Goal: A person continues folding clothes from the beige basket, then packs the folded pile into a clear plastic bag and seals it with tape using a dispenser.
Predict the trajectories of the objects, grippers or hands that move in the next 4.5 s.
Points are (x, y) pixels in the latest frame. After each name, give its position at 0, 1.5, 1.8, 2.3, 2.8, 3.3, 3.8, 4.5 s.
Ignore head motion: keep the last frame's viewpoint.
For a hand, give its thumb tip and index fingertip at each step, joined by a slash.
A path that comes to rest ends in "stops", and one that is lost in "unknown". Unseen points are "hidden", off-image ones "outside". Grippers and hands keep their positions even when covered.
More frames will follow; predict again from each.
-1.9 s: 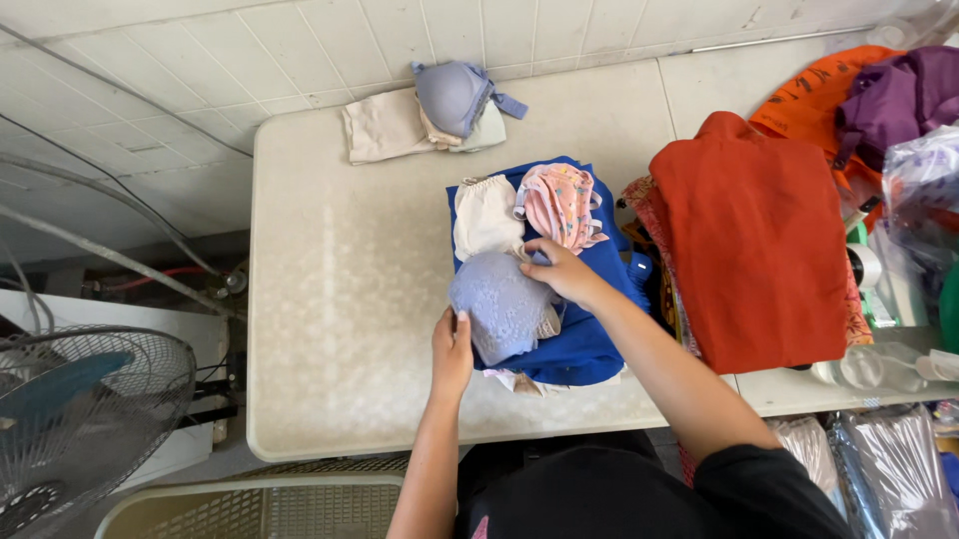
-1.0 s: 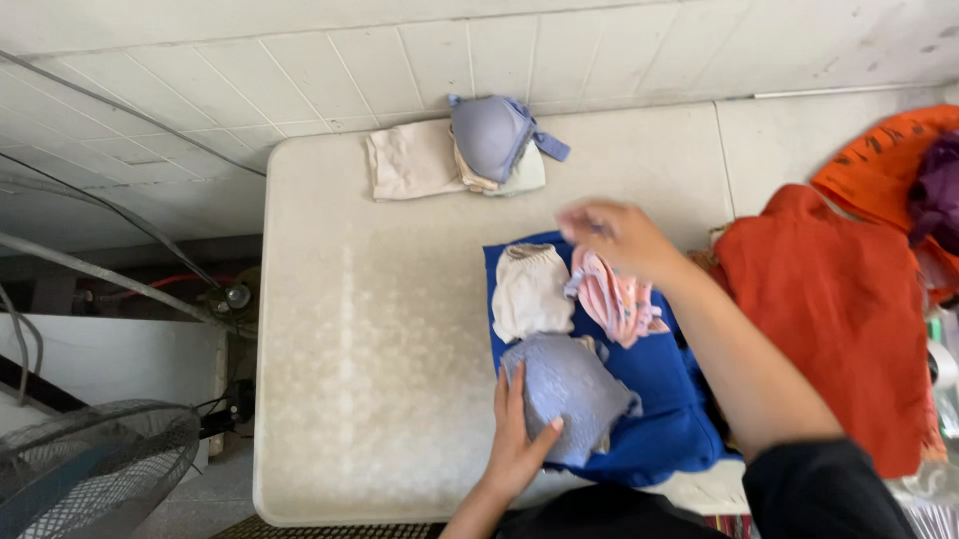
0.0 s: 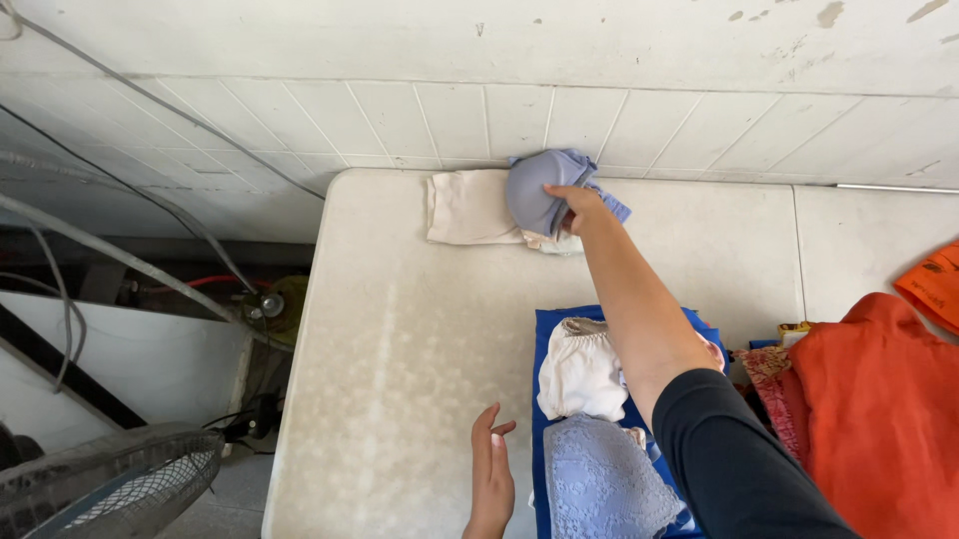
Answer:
lavender lace bra: (602, 482) (601, 481) (602, 483) (586, 464) (597, 511) stops
smooth light blue bra: (548, 192) (740, 526) (705, 494) (693, 496) (702, 492) (703, 504) stops
pale green folded underwear: (560, 243) (560, 243) (560, 243) (560, 243) (560, 243) (578, 223) (546, 225) (632, 501)
mauve folded underwear: hidden hidden hidden hidden (570, 187) (570, 187) (571, 256) (572, 387)
left hand: (497, 444)/(496, 414) outside/(611, 511) outside/(609, 516) outside/(682, 520) outside/(670, 493) (568, 452)/(574, 429) (498, 427)/(502, 404) (642, 514)/(595, 431)
right hand: (547, 193)/(566, 201) outside (763, 531)/(742, 514) (731, 522)/(723, 483) (755, 508)/(755, 464) (601, 231)/(616, 214) (555, 227)/(553, 215) (642, 511)/(617, 446)

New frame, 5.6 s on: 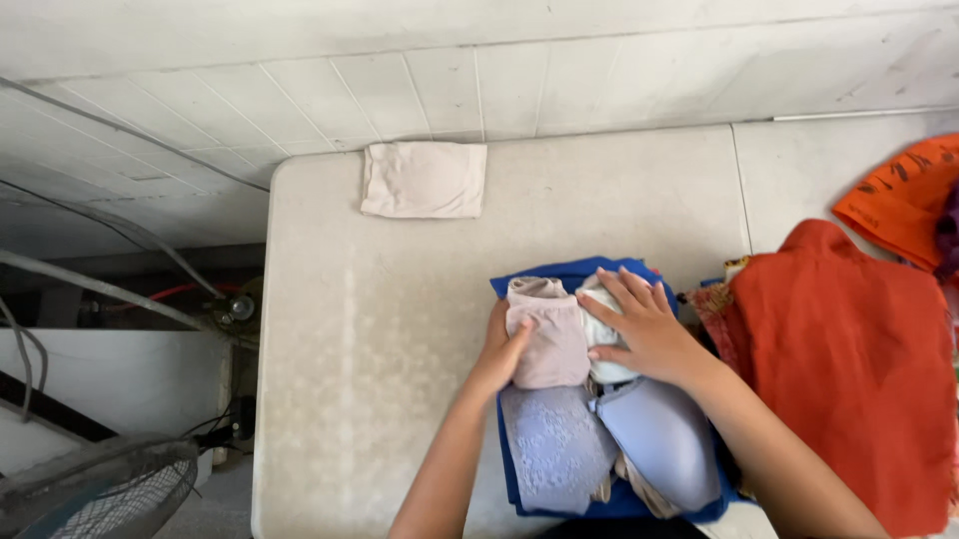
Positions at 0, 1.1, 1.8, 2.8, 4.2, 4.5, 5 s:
lavender lace bra: (554, 446) (554, 446) (554, 446) (549, 448) outside stops
smooth light blue bra: (662, 440) (662, 440) (662, 440) (654, 426) outside stops
cream folded garment: (424, 180) (476, 205) (585, 331) (576, 313) (512, 388) stops
stack of folded clothes with blue garment: (607, 434) (607, 434) (607, 434) (582, 436) (534, 478) stops
left hand: (523, 307)/(511, 293) (461, 255)/(462, 241) (524, 361)/(489, 329) (493, 415)/(510, 399) (500, 522)/(483, 501) outside outside
right hand: (591, 361)/(579, 306) (514, 217)/(538, 178) (661, 361)/(707, 307) (674, 468)/(659, 446) outside outside outside

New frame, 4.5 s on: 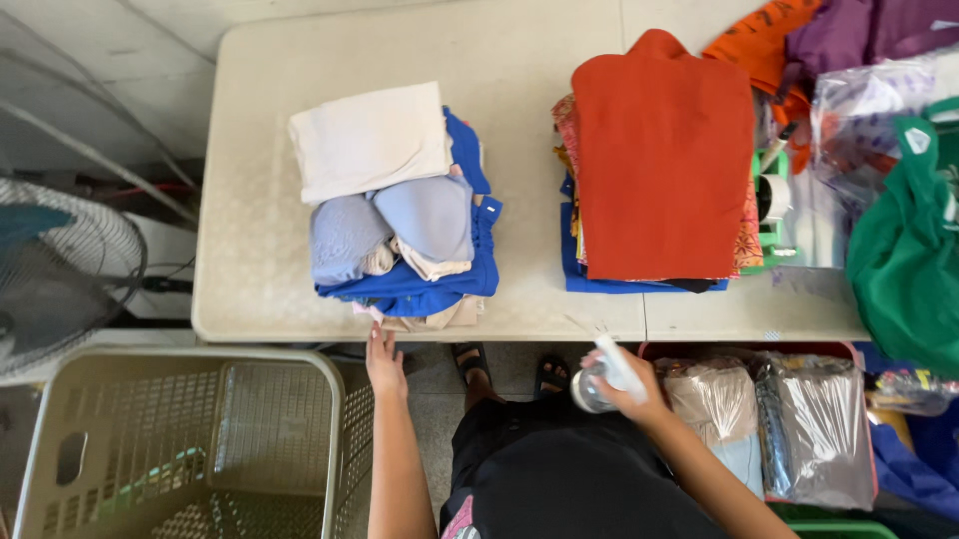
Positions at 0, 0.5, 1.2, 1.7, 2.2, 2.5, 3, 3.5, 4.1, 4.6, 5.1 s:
lavender lace bra: (348, 238) (348, 238) (348, 238) (348, 238) (394, 254) (404, 248) (345, 215) (330, 220) stops
smooth light blue bra: (429, 219) (429, 219) (429, 219) (429, 219) (459, 179) (471, 182) (436, 196) (416, 216) stops
cream folded garment: (370, 141) (370, 141) (370, 141) (370, 141) (388, 167) (384, 174) (365, 153) (375, 153) stops
stack of folded clothes with blue garment: (405, 255) (405, 255) (427, 254) (442, 250) (467, 246) (472, 249) (417, 254) (398, 229) stops
clear spray bottle: (605, 379) (551, 308) (556, 376) (436, 363) (492, 364) (627, 335) (799, 284) (814, 280) (814, 280) (814, 280) hidden
rust red folded garment: (662, 162) (662, 162) (662, 162) (662, 162) (662, 162) (662, 162) (662, 162) (662, 162) (652, 163) (658, 274) (619, 237)
left hand: (377, 340)/(373, 334) (346, 362)/(355, 351) (396, 315)/(393, 308) (389, 360)/(405, 349) (444, 331)/(409, 320) (431, 310)/(427, 306) (340, 219)/(389, 233) (321, 291)/(309, 283) (568, 315)/(582, 305) (575, 236)/(619, 234) (365, 272)/(420, 216)
right hand: (589, 389)/(593, 364) (538, 301)/(535, 300) (553, 382)/(543, 367) (442, 386)/(444, 360) (494, 379)/(491, 357) (640, 336)/(651, 329) (817, 273)/(858, 301) (675, 280)/(705, 286) (665, 238)/(663, 252) (716, 347)/(719, 320) (786, 258)/(768, 209)

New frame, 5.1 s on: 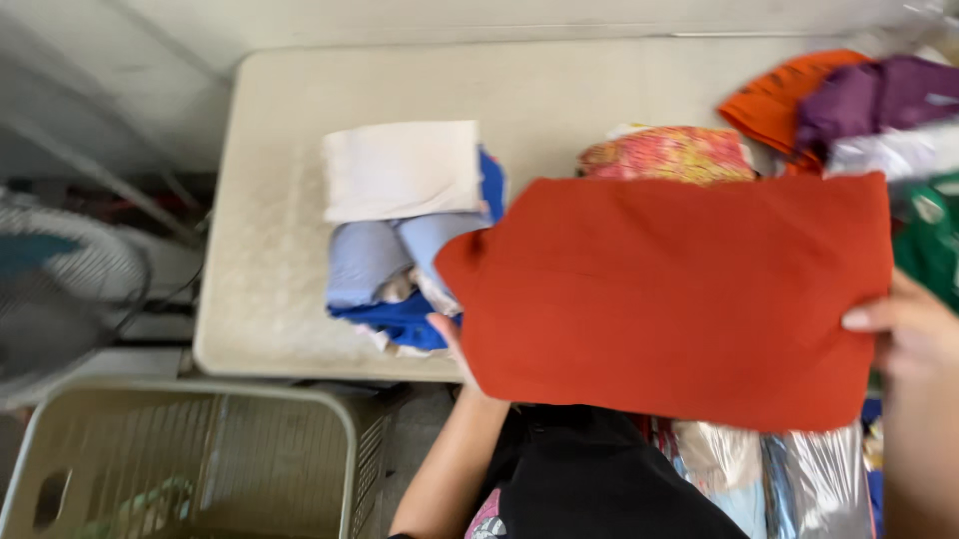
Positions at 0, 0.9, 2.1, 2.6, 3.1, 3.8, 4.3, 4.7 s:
clear spray bottle: hidden hidden (886, 327) (837, 93) (765, 94) stops
rust red folded garment: (667, 296) (410, 242) (417, 207) stops
clear plastic bag: hidden hidden hidden hidden hidden (826, 267) (828, 258) (847, 282)
left hand: (433, 336)/(488, 279) (429, 333)/(422, 315) (655, 328)/(662, 321) (727, 302)/(722, 282) (748, 254)/(747, 235) (842, 331)/(851, 333) (835, 350)/(845, 331) (823, 374)/(815, 346)
right hand: (847, 334)/(823, 282) (381, 118)/(364, 111) (851, 327)/(905, 332) (828, 114)/(849, 80) (829, 126)/(844, 115) (816, 300)/(819, 294) (834, 282)/(839, 286) (855, 356)/(859, 358)

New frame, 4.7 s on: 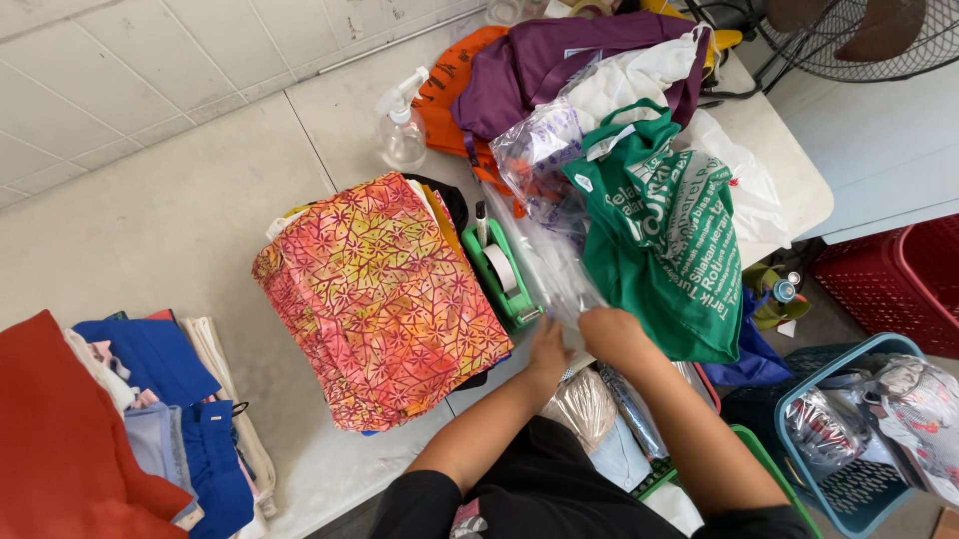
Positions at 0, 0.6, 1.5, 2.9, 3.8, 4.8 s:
clear plastic bag: (551, 273) (519, 283) outside outside outside outside
left hand: (579, 357)/(565, 331) (491, 503)/(466, 375) outside outside outside outside
right hand: (583, 341)/(588, 340) (575, 199)/(562, 180) outside outside outside outside

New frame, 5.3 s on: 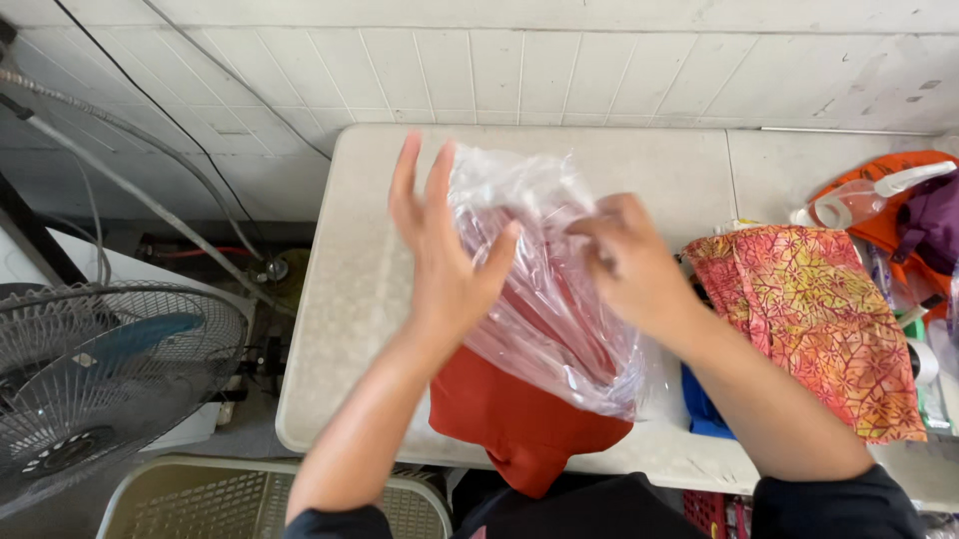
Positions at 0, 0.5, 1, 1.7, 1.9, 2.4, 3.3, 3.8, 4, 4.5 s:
rust red folded garment: (527, 374) (527, 374) (527, 374) (527, 374) (527, 374) (584, 349) (578, 341) stops
clear plastic bag: (539, 277) (548, 214) (487, 206) (533, 191) (522, 202) (555, 203) (533, 147) (532, 100) (528, 122) (536, 169)
left hand: (517, 240)/(460, 153) (400, 255)/(410, 245) (362, 202)/(328, 127) (446, 300)/(443, 280) (461, 303)/(461, 288) (503, 319)/(500, 307) (439, 153)/(416, 147) (455, 219)/(422, 191) (476, 237)/(480, 212) (490, 298)/(487, 304)
right hand: (592, 265)/(572, 246) (712, 205)/(677, 206) (655, 235)/(622, 234) (610, 296)/(611, 294) (591, 304)/(590, 288) (623, 296)/(618, 288) (640, 131)/(639, 116) (599, 185)/(606, 188) (601, 218)/(600, 208) (643, 319)/(634, 319)

